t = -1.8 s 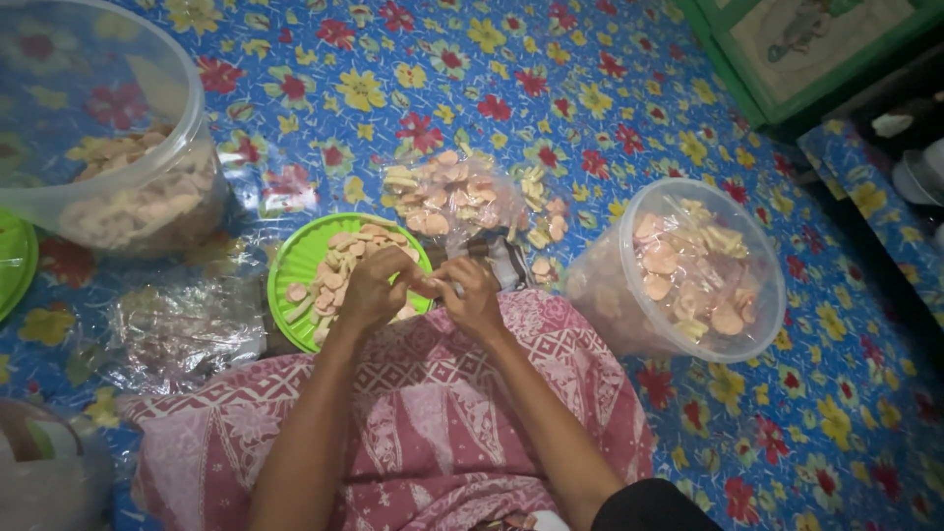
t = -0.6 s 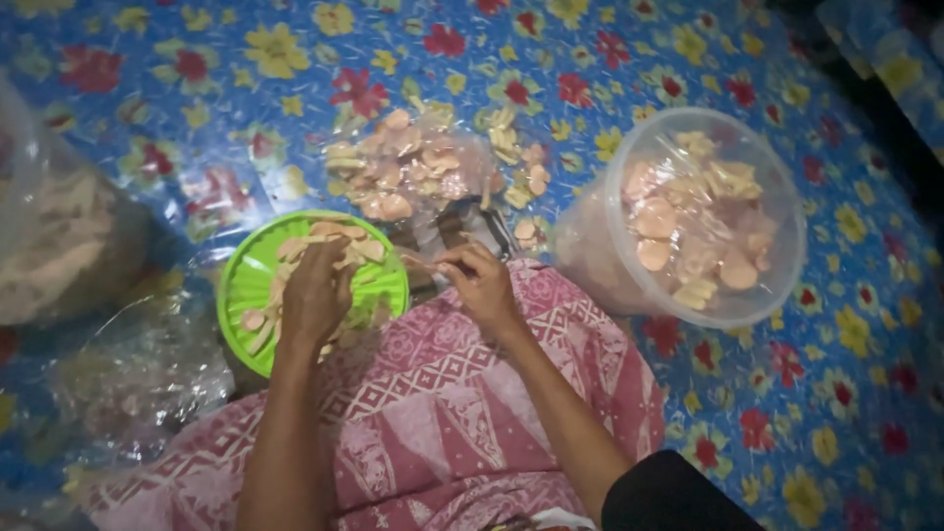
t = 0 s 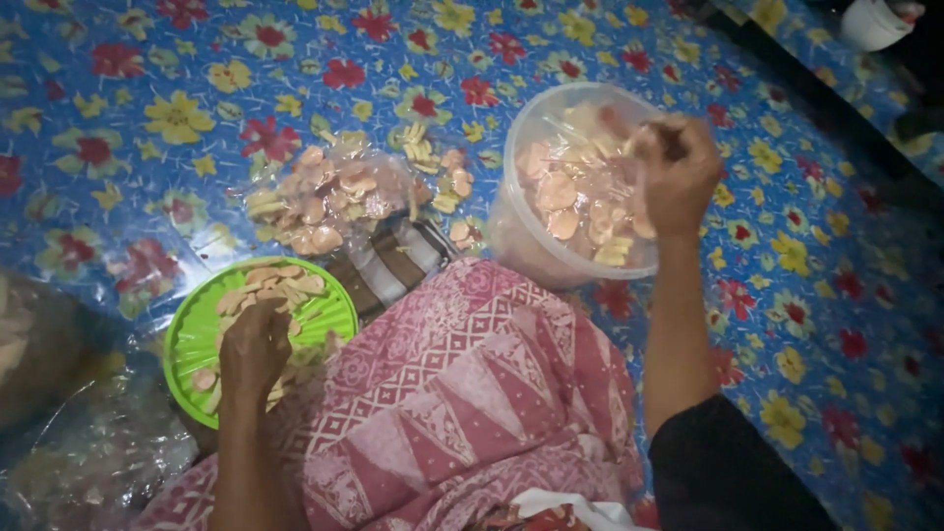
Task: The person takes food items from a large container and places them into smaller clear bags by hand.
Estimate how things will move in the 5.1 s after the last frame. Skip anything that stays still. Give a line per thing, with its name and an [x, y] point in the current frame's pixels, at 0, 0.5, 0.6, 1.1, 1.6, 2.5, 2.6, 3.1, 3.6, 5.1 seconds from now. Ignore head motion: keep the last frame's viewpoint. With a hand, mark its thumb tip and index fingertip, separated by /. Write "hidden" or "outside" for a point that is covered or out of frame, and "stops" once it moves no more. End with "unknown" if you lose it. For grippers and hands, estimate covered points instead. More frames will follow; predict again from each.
small clear bag of food slices: [619, 130] [586, 138] [561, 146] hidden hidden hidden hidden hidden hidden hidden
small clear bag of food slices: hidden hidden hidden hidden hidden [361, 198] [357, 203] [371, 225] [324, 314] [307, 306]
left hand: [284, 318]/[282, 301] [291, 328]/[292, 309] [293, 335]/[291, 311] [291, 332]/[291, 319] [290, 324]/[290, 318] [288, 325]/[288, 317] [290, 326]/[287, 316] [285, 332]/[285, 322] [315, 315]/[313, 304] [277, 297]/[272, 305]
right hand: [641, 130]/[652, 128] [596, 150]/[587, 129] [569, 152]/[563, 136] [403, 236]/[395, 223] [384, 212]/[382, 193] [388, 196]/[384, 191] [390, 198]/[390, 193] [400, 216]/[400, 209] [327, 300]/[325, 298] [335, 298]/[341, 299]

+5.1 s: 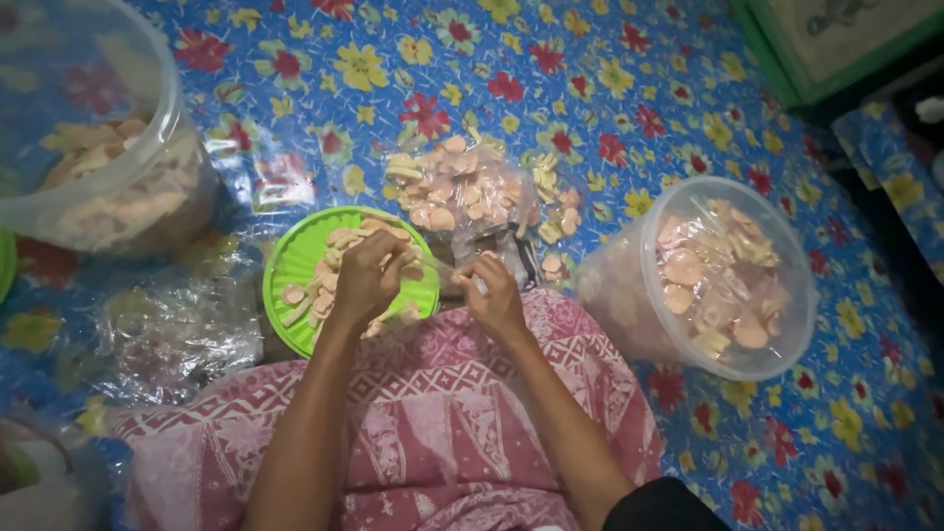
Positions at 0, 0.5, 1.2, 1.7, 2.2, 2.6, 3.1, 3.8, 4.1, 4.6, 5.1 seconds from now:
small clear bag of food slices: [431, 273] [428, 290] [423, 288] [432, 276] [437, 268] [458, 272] [622, 243] hidden hidden hidden hidden
left hand: [415, 254]/[408, 258] [427, 278]/[422, 280] [417, 269]/[407, 275] [419, 257]/[409, 263] [407, 245]/[408, 233] [383, 258]/[390, 229] [373, 280]/[378, 264] [375, 286]/[380, 276] [376, 292]/[380, 277] [384, 292]/[383, 283] [382, 296]/[384, 287]
right hand: [454, 277]/[457, 280] [434, 287]/[436, 280] [447, 289]/[452, 289] [455, 280]/[458, 281] [466, 273]/[466, 272] [492, 273]/[495, 268] [672, 257]/[678, 255] [667, 259]/[674, 246] [533, 270]/[532, 256] [497, 269]/[505, 260] [492, 275]/[489, 271]

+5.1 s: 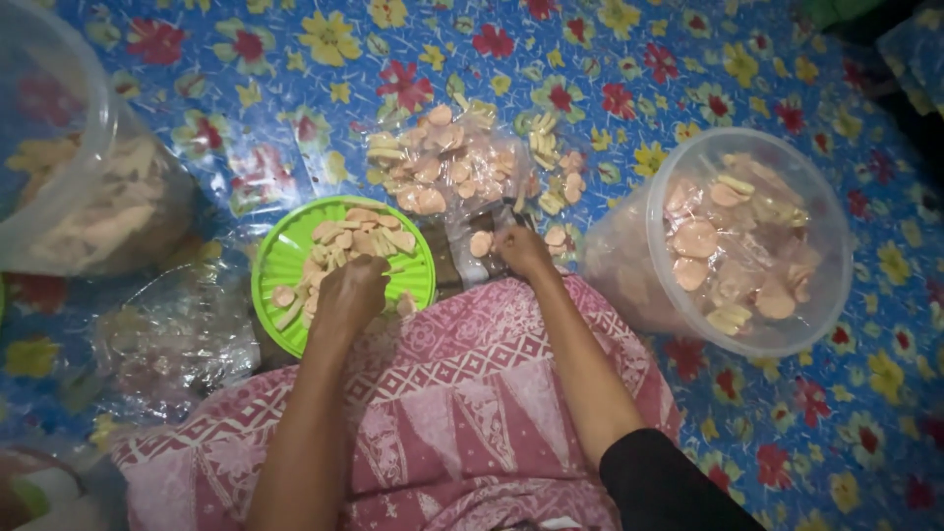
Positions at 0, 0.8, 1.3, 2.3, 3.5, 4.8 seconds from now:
small clear bag with a sausage slice: [479, 243] [442, 284] [431, 299] [432, 280] [434, 292] [425, 286]
left hand: [383, 282]/[384, 272] [432, 277]/[430, 263] [423, 279]/[422, 277] [429, 260]/[421, 262] [433, 274]/[420, 277] [416, 269]/[408, 276]
right hand: [496, 249]/[494, 245] [451, 272]/[450, 265] [442, 286]/[440, 281] [455, 271]/[458, 270] [457, 288]/[460, 288] [451, 278]/[454, 279]

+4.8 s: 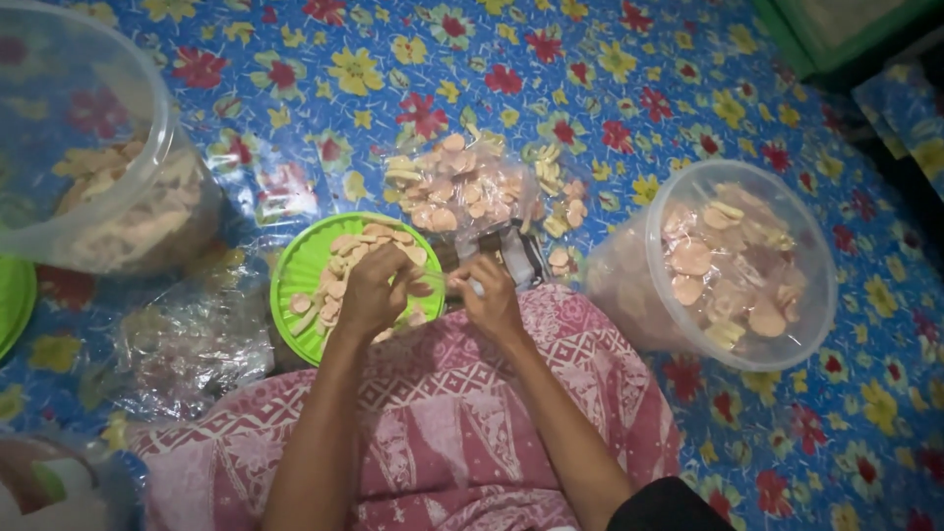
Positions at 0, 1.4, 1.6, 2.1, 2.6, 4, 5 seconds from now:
small clear bag with a sausage slice: [426, 288] [419, 290] [422, 295] [514, 271] [853, 243] hidden hidden
left hand: [419, 269]/[410, 276] [413, 276]/[398, 282] [416, 280]/[402, 283] [413, 273]/[400, 259] [409, 272]/[404, 263] [404, 277]/[403, 268] [400, 270]/[399, 270]
right hand: [451, 282]/[454, 283] [446, 283]/[449, 283] [447, 286]/[452, 286] [539, 268]/[544, 265] [915, 244]/[923, 242] [528, 194]/[530, 187] [494, 170]/[494, 164]

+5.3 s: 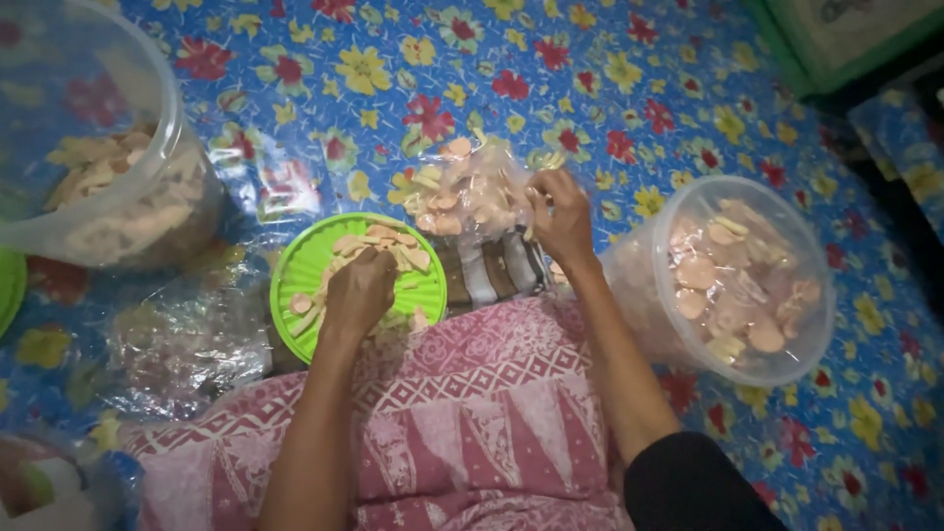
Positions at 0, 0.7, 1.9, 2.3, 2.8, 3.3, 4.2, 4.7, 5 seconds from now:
small clear bag of food slices: [494, 201] [449, 284] [432, 286] [427, 289] [430, 300] [431, 303] [429, 294] stops
left hand: [392, 273]/[389, 273] [417, 281]/[403, 249] [426, 277]/[423, 275] [428, 276]/[428, 274] [426, 285]/[419, 292] [415, 285]/[404, 291] [429, 287]/[420, 289] stops
right hand: [529, 189]/[527, 189] [491, 265]/[485, 268] [444, 292]/[450, 263] [442, 283]/[440, 280] [439, 295]/[442, 293] [457, 301]/[465, 302] [436, 292]/[436, 291] [436, 289]/[439, 289] [444, 292]/[449, 294]

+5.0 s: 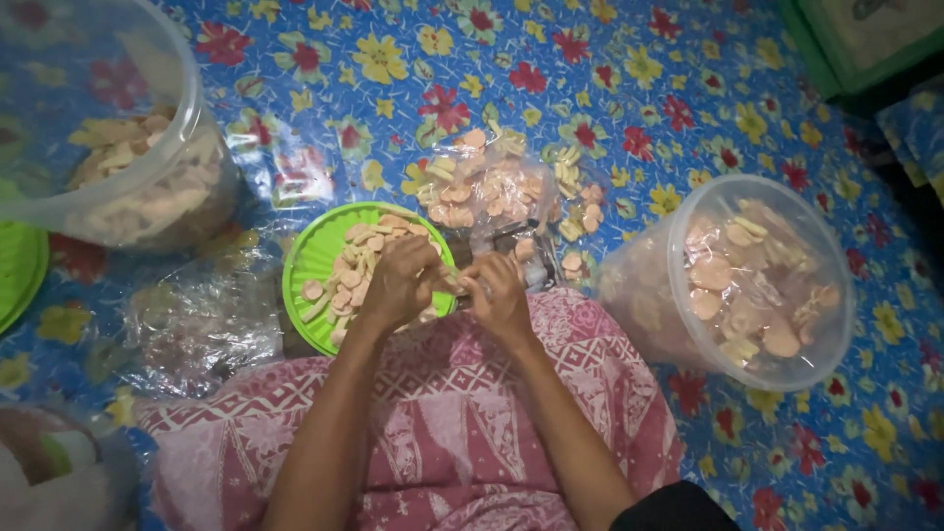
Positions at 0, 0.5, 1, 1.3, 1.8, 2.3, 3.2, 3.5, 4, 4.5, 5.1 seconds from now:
small clear bag of food slices: [451, 282] [450, 286] [443, 287] [438, 292] [441, 284] [443, 281] [441, 284] [438, 289] [434, 293] [438, 284] [440, 280]
left hand: [443, 267]/[433, 276] [439, 273]/[424, 276] [436, 283]/[422, 285] [439, 282]/[427, 286] [436, 274]/[428, 281] [438, 269]/[426, 275] [429, 270]/[411, 276] [430, 283]/[416, 287] [433, 282]/[421, 288] [432, 273]/[418, 278] [428, 271]/[411, 275]
right hand: [459, 280]/[464, 282] [471, 284]/[474, 287] [455, 297]/[456, 275] [448, 285]/[445, 280] [444, 283]/[450, 279] [455, 281]/[460, 280] [472, 283]/[475, 282] [458, 298]/[458, 273] [440, 288]/[439, 283] [452, 284]/[454, 280] [468, 282]/[471, 282]

